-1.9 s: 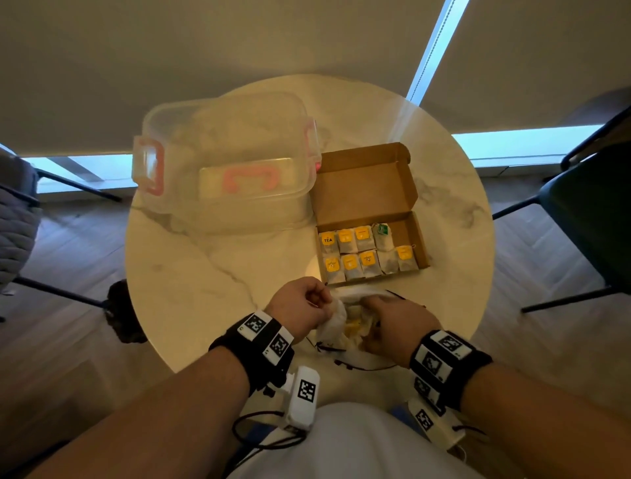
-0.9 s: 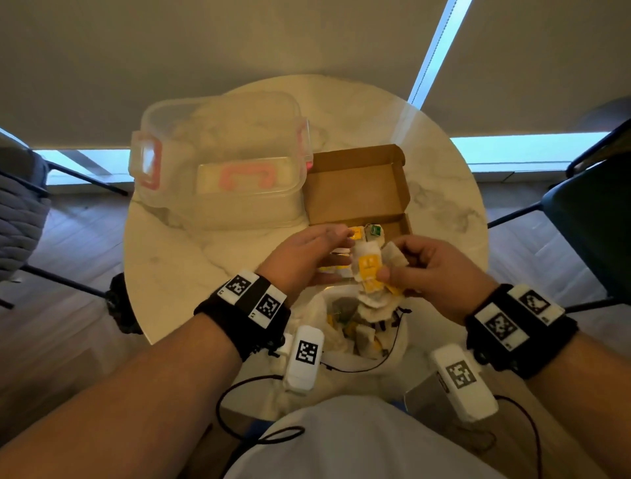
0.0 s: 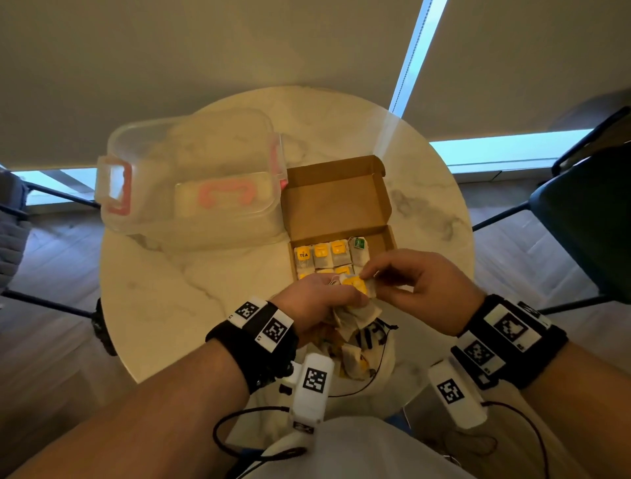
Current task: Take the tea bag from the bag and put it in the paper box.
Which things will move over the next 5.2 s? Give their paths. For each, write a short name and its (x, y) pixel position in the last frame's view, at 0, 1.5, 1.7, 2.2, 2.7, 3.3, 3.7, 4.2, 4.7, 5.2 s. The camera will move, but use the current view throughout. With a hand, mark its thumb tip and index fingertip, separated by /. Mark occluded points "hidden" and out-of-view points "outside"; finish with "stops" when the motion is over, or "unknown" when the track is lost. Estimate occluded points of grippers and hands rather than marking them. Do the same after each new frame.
bunch of yellow-tagged tea bags: (355, 301) (315, 284) (317, 278) (298, 282) (260, 298) (282, 282) (245, 295) (252, 298) (290, 278) (268, 298)
yellow-tagged tea bag: hidden hidden hidden (328, 274) (311, 279) (311, 273) (327, 276) (318, 278) hidden hidden
left hand: (368, 300)/(366, 294) (314, 292)/(320, 280) (319, 284)/(324, 272) (306, 282)/(306, 287) (270, 298)/(276, 294) (298, 287)/(297, 285) (260, 298)/(255, 304) (266, 304)/(262, 305) (304, 286)/(300, 288) (264, 296)/(278, 293)
right hand: (378, 287)/(363, 272) (374, 251)/(381, 254) (365, 247)/(368, 251) (329, 267)/(328, 262) (320, 274)/(314, 270) (320, 268)/(304, 260) (333, 271)/(334, 268) (312, 280)/(314, 279) (303, 276)/(301, 273) (311, 256)/(312, 249)

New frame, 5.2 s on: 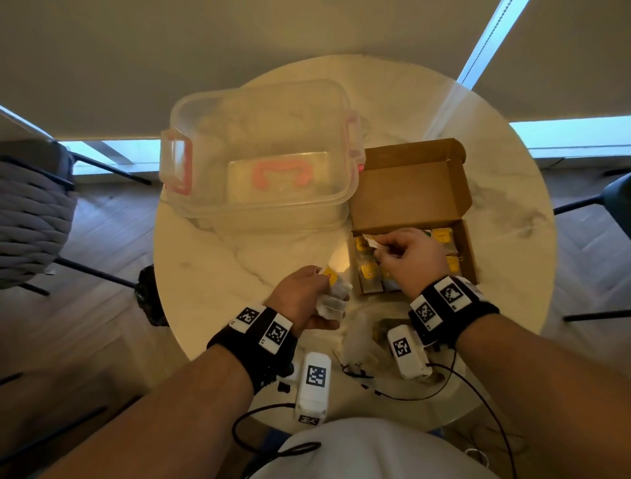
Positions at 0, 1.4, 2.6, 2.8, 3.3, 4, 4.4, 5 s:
bunch of yellow-tagged tea bags: (333, 291) (349, 285) (355, 284) (352, 287) (350, 289) (354, 282) (374, 290) (365, 293)
yellow-tagged tea bag: (374, 244) (389, 276) (392, 245) (382, 242) (383, 246) stops
yellow-tagged tea bag: hidden hidden hidden hidden hidden (375, 272) (433, 265) (412, 273)
left hand: (330, 290)/(342, 286) (353, 289)/(355, 270) (353, 283)/(363, 270) (350, 288)/(363, 274) (350, 286)/(358, 274) (369, 278)/(364, 265) (371, 287)/(375, 271) (356, 299)/(364, 278)
right hand: (377, 248)/(377, 240) (391, 276)/(391, 273) (400, 247)/(400, 244) (392, 244)/(389, 241) (391, 246)/(388, 242) (389, 247)/(383, 258) (439, 267)/(442, 260) (423, 284)/(412, 280)

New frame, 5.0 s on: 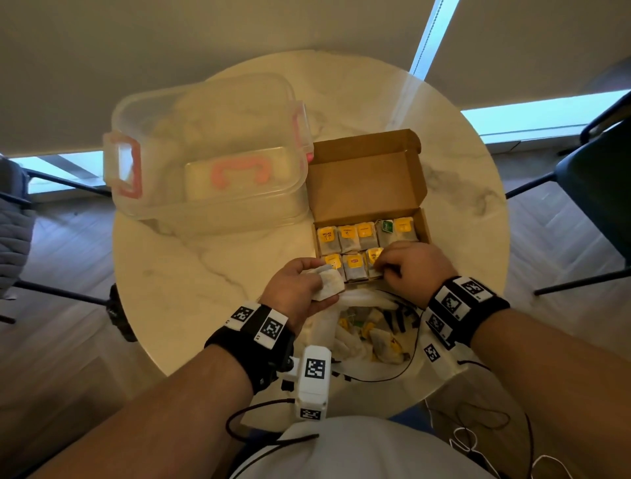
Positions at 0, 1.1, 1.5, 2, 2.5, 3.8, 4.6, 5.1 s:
white plastic bag: (369, 335) (369, 335) (369, 335) (369, 335) (369, 335) (369, 335) (352, 338) (346, 340)
bunch of yellow-tagged tea bags: (328, 281) (346, 262) (338, 261) (328, 265) (336, 259) (334, 267) (342, 270) (342, 270)
yellow-tagged tea bag: (375, 259) hidden hidden hidden hidden hidden (400, 259) (400, 259)
white tea bag: hidden (373, 260) (371, 250) (368, 236) (365, 232) (371, 233) stops
left hand: (320, 288)/(327, 267) (343, 260)/(350, 245) (327, 261)/(346, 252) (324, 263)/(335, 265) (335, 250)/(342, 255) (323, 284)/(329, 269) (327, 357)/(326, 320) (318, 359)/(319, 313)
right hand: (385, 268)/(375, 265) (369, 273)/(360, 252) (379, 249)/(383, 240) (368, 237)/(367, 229) (367, 232)/(364, 231) (389, 257)/(382, 256) (366, 358)/(340, 350) (357, 351)/(335, 342)

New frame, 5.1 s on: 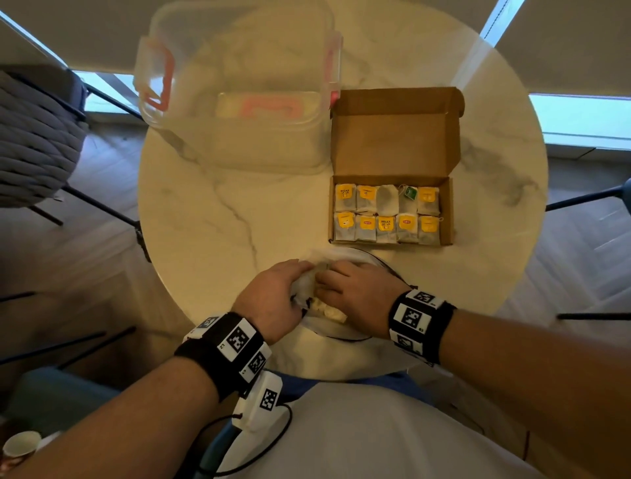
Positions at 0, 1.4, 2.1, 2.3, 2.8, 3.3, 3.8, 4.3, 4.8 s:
white plastic bag: (333, 294) (355, 300) stops
bunch of yellow-tagged tea bags: hidden (348, 231) (347, 220) (340, 212) (340, 219) (341, 211) (355, 217) stops
yellow-tagged tea bag: hidden hidden (383, 233) (394, 222) (406, 195) stops
left hand: (301, 302)/(312, 262) (353, 232)/(360, 220) (358, 233)/(356, 216) (344, 223)/(343, 208) (345, 227)/(345, 214) (348, 222)/(346, 208) (366, 226)/(364, 211) (364, 230)/(363, 215) (348, 225)/(358, 211)
right hand: (341, 308)/(323, 294) (370, 230)/(362, 232) (383, 248)/(396, 223) (396, 238)/(403, 220) (420, 203)/(408, 195) (398, 191)/(398, 191) (427, 211)/(430, 206) (433, 209)/(434, 198) (424, 200)/(427, 201)

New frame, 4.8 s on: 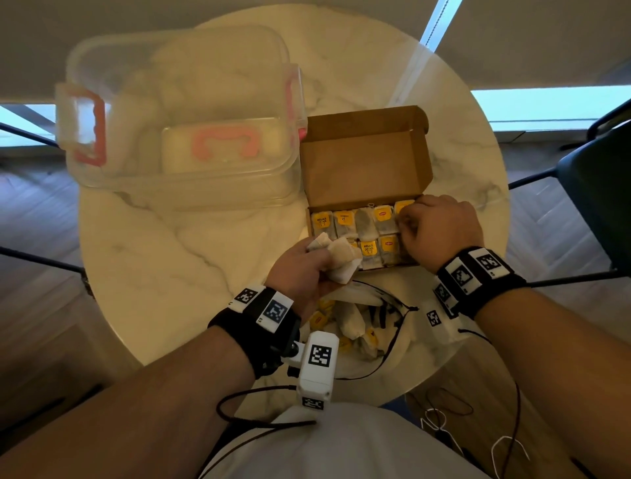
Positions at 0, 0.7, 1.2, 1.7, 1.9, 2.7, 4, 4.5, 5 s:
bunch of yellow-tagged tea bags: (337, 255) (260, 256) (269, 266) (303, 262) (302, 262) (279, 266) (298, 274) (269, 279) (274, 268)
white tea bag: hidden (362, 242) (323, 255) (323, 256) (324, 256) (324, 257) (324, 257) hidden hidden
yellow-tagged tea bag: hidden hidden hidden hidden (330, 268) (323, 223) stops
yellow-tagged tea bag: hidden hidden hidden hidden hidden hidden (350, 245) (327, 255) (325, 255)
left hand: (334, 261)/(341, 244) (279, 258)/(275, 250) (276, 269)/(273, 260) (320, 269)/(314, 259) (322, 275)/(321, 262) (283, 264)/(289, 259) (300, 266)/(291, 267) (266, 279)/(261, 273) (274, 276)/(271, 266)
right hand: (403, 222)/(405, 221) (353, 239)/(357, 246) (327, 259)/(327, 248) (329, 243)/(328, 250) (333, 261)/(338, 255) (329, 218)/(329, 215) (357, 234)/(361, 235) (329, 260)/(331, 243) (327, 261)/(321, 254)

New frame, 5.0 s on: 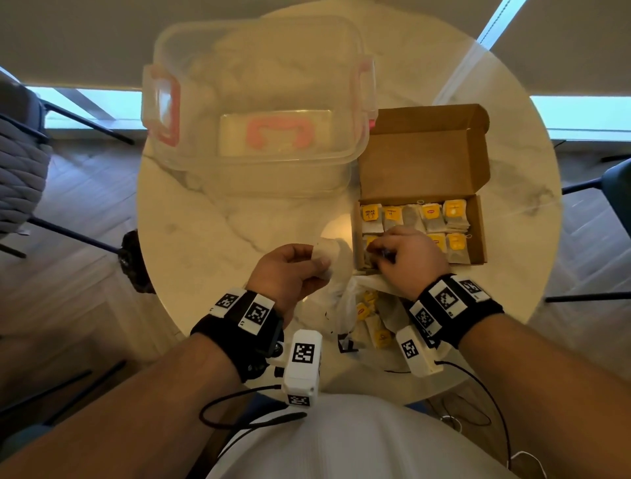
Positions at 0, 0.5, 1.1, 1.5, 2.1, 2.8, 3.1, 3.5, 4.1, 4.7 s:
white plastic bag: (365, 319) (365, 319) (365, 319) (365, 319) (365, 319) (393, 328) (384, 336) (381, 326) (382, 324) (391, 334)
bunch of yellow-tagged tea bags: (326, 256) (343, 257) (412, 234) (396, 248) stops
left hand: (326, 263)/(322, 253) (342, 264)/(331, 245) (387, 252)/(385, 236) (378, 249)/(376, 250) (339, 263)/(335, 269) (381, 315)/(375, 311) (383, 310)/(376, 307) (361, 307)/(379, 305) (360, 300)/(380, 283) (372, 281)/(383, 265)
right hand: (375, 254)/(368, 247) (414, 257)/(411, 253) (416, 245)/(419, 235) (404, 253)/(396, 243) (431, 259)/(427, 256) (427, 353)/(441, 328) (426, 330)/(423, 317) (414, 347)/(413, 313) (410, 313)/(413, 288) (443, 324)/(436, 303)

